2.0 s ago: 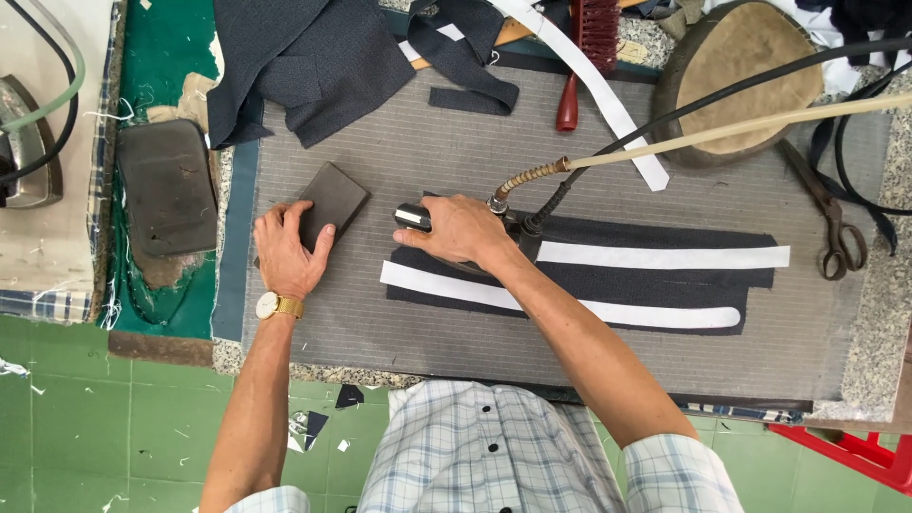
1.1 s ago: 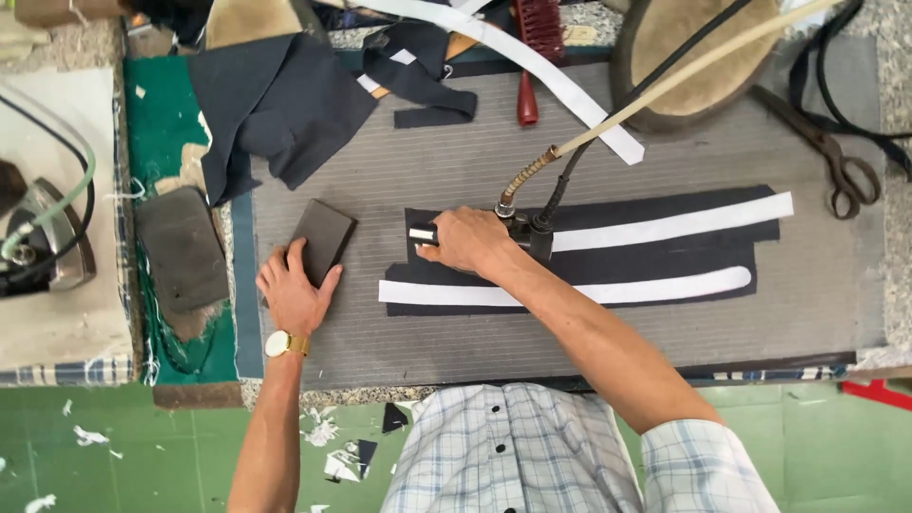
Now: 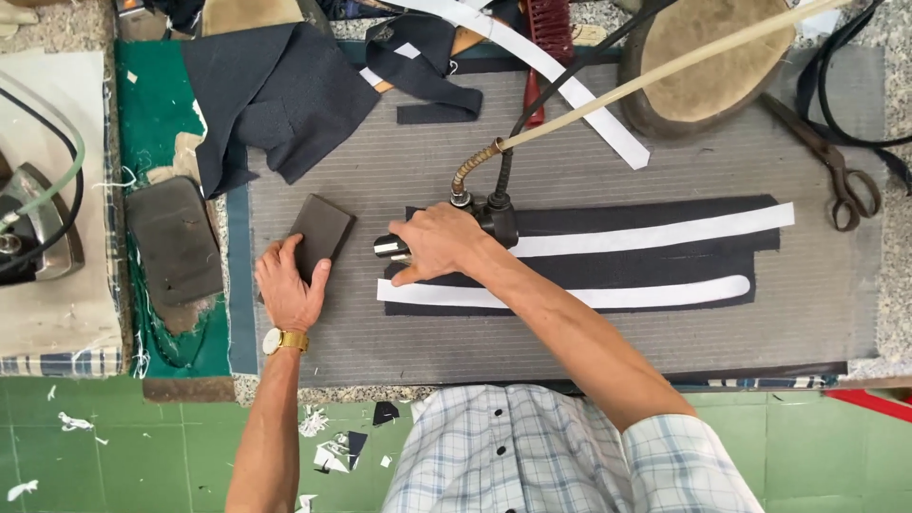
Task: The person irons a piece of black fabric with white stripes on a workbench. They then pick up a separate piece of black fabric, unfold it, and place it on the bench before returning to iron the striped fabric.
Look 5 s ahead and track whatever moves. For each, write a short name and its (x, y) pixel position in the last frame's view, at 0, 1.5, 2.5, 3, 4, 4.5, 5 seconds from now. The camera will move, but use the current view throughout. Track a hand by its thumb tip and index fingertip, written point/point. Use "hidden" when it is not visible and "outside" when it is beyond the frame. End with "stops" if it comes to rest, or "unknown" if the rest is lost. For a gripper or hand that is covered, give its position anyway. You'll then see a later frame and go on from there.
steam iron with hose: (453, 235) (684, 258) (673, 252) (659, 251) (637, 246) (709, 270) (709, 268)
dark rectangular pressing block: (312, 242) (497, 235) (318, 222) (320, 223) (317, 223) (311, 236) (311, 236)
left hand: (330, 261)/(299, 236) (500, 264)/(520, 230) (336, 248)/(308, 215) (336, 248)/(308, 215) (339, 243)/(316, 219) (440, 245)/(434, 227) (437, 246)/(418, 237)
right hand: (396, 285)/(400, 239) (626, 259)/(655, 256) (624, 258)/(649, 248) (613, 260)/(639, 253) (577, 240)/(612, 244) (661, 251)/(707, 265) (665, 248)/(702, 263)

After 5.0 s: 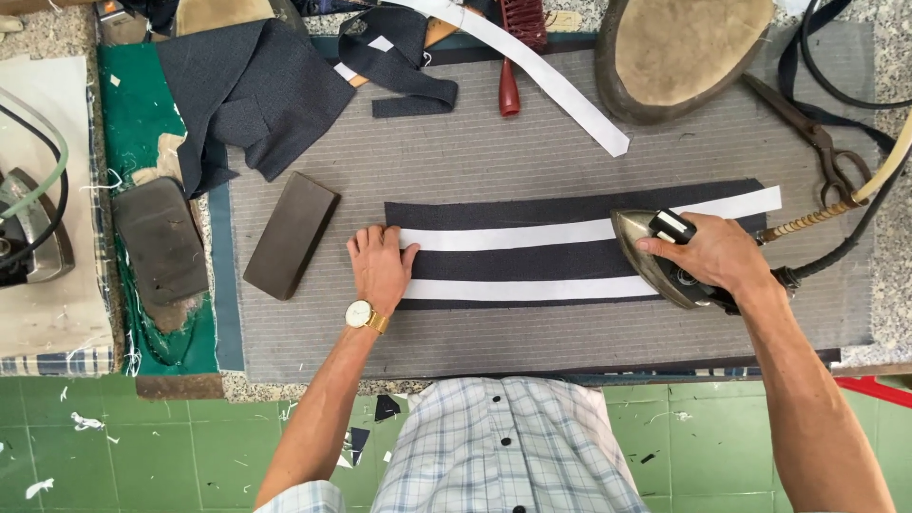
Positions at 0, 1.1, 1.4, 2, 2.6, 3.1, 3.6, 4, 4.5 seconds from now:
steam iron with hose: (684, 259) (685, 261) (644, 257) (530, 243) (483, 227) (433, 220) (410, 223) (459, 229) (556, 223)
left hand: (416, 244)/(396, 235) (399, 233)/(380, 214) (405, 231)/(396, 241) (402, 245)/(394, 256) (399, 243)/(392, 254) (345, 258)/(338, 266) (298, 248)/(263, 233) stops
right hand: (638, 240)/(679, 254) (636, 242)/(667, 247) (584, 260)/(612, 249) (471, 254)/(507, 246) (423, 261)/(455, 239) (382, 259)/(406, 239) (357, 263)/(387, 246) (412, 267)/(441, 258) (509, 254)/(535, 248)

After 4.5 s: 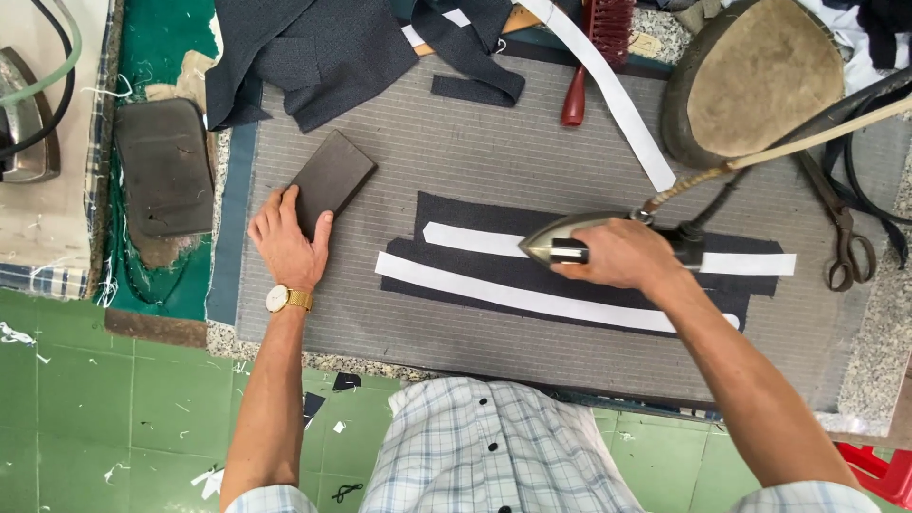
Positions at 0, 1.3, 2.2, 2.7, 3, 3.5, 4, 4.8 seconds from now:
steam iron with hose: (610, 248) (455, 225) (560, 248) (688, 287) (737, 300) (731, 296) (728, 299) (665, 352)
dark rectangular pressing block: (323, 187) (320, 188) (327, 190) (526, 240) (556, 248) (542, 246) (336, 194) (320, 198)
left hand: (333, 212)/(296, 187) (332, 214)/(294, 188) (345, 221)/(305, 180) (510, 269)/(531, 231) (536, 270)/(562, 240) (521, 269)/(546, 238) (338, 228)/(338, 192) (434, 169)/(432, 166)
right hand: (556, 268)/(581, 268) (391, 245)/(417, 229) (491, 265)/(521, 260) (623, 267)/(655, 285) (679, 274)/(709, 297) (676, 273)/(702, 292) (674, 275)/(702, 295) (612, 356)/(631, 352)

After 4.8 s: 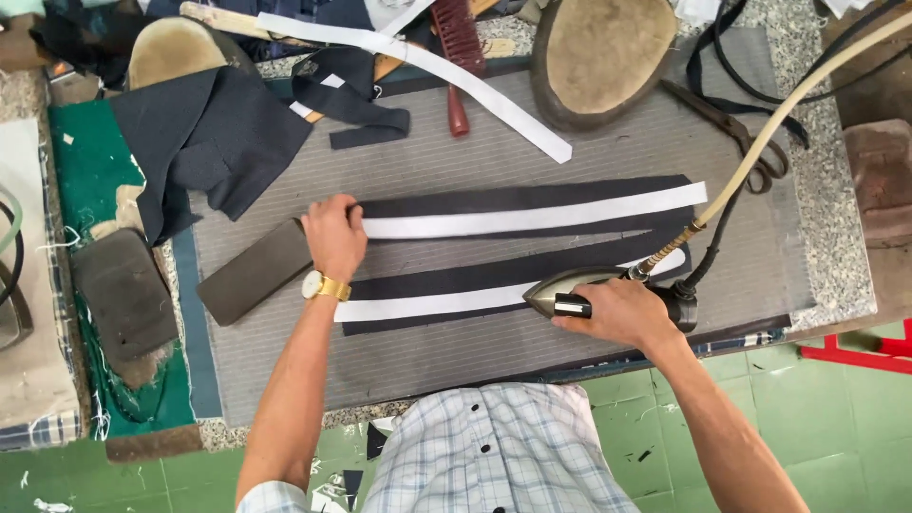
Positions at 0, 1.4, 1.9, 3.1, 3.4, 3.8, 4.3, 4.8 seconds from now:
steam iron with hose: (608, 301) (612, 299) (608, 259) (487, 212) (615, 211) (719, 202) (689, 203) (494, 218)
black fabric strip with pointed white stripe: (516, 215) (555, 200) stops
left hand: (358, 212)/(355, 210) (491, 257)/(488, 224) (435, 250)/(417, 217) (390, 246)/(358, 217) (386, 248)/(357, 218) (393, 250)/(359, 219) (393, 250)/(359, 218) (385, 255)/(355, 227)
right hand: (561, 322)/(583, 312) (561, 317)/(578, 302) (560, 253)/(587, 243) (427, 224)/(446, 215) (556, 220)/(575, 219) (667, 200)/(694, 203) (638, 211)/(669, 211) (434, 244)/(463, 232)

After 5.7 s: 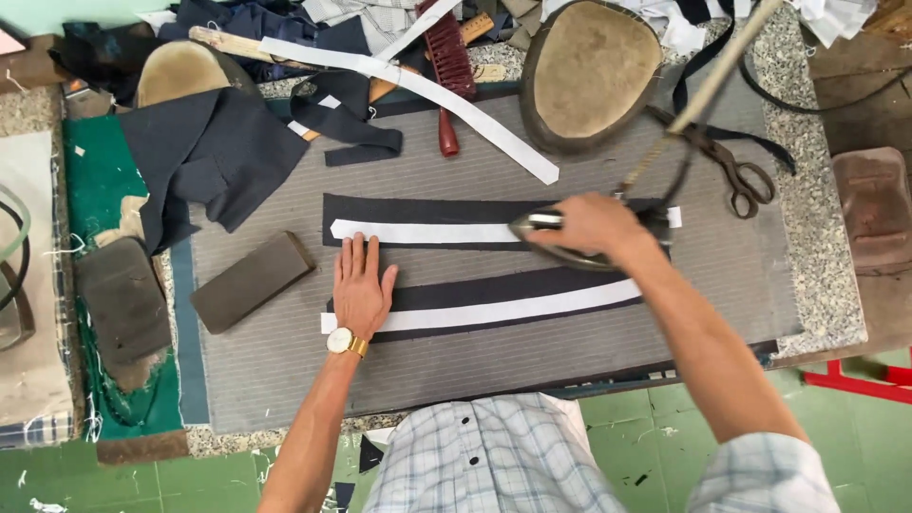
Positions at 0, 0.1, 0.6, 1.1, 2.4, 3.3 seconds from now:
steam iron with hose: (587, 237) (618, 234) (636, 231) (532, 221) (466, 205) (466, 205)
left hand: (394, 267)/(375, 239) (394, 264)/(375, 236) (391, 251)/(374, 220) (386, 252)/(372, 220) stops
right hand: (519, 245)/(558, 241) (556, 239)/(592, 241) (585, 235)/(618, 237) (478, 233)/(508, 228) (407, 231)/(436, 219) (408, 229)/(438, 223)

